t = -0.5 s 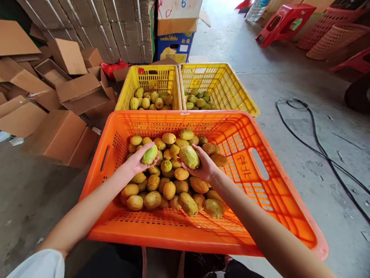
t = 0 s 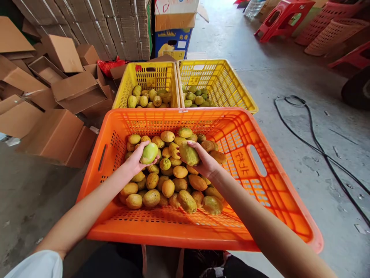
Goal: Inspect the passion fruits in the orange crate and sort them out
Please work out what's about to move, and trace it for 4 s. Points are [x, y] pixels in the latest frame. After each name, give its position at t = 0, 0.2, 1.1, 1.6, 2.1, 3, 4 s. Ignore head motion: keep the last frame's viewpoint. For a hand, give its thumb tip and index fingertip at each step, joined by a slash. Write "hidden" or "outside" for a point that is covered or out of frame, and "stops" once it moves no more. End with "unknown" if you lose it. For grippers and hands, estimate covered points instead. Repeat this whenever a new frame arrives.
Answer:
smooth green passion fruit: [149, 153] [149, 152] [144, 145] [140, 145] [143, 146] [148, 152] [204, 78]
wrinkled yellow-green passion fruit: [188, 154] [188, 155] [189, 156] [189, 151] [184, 153] [152, 98] hidden
left hand: [149, 142]/[154, 146] [146, 142]/[156, 148] [142, 133]/[145, 135] [146, 133]/[145, 137] [141, 135]/[146, 138] [146, 142]/[154, 144] [193, 65]/[199, 62]
right hand: [186, 142]/[183, 143] [186, 143]/[181, 143] [185, 142]/[184, 144] [187, 138]/[184, 141] [184, 143]/[181, 139] [189, 90]/[185, 90] [202, 112]/[203, 103]

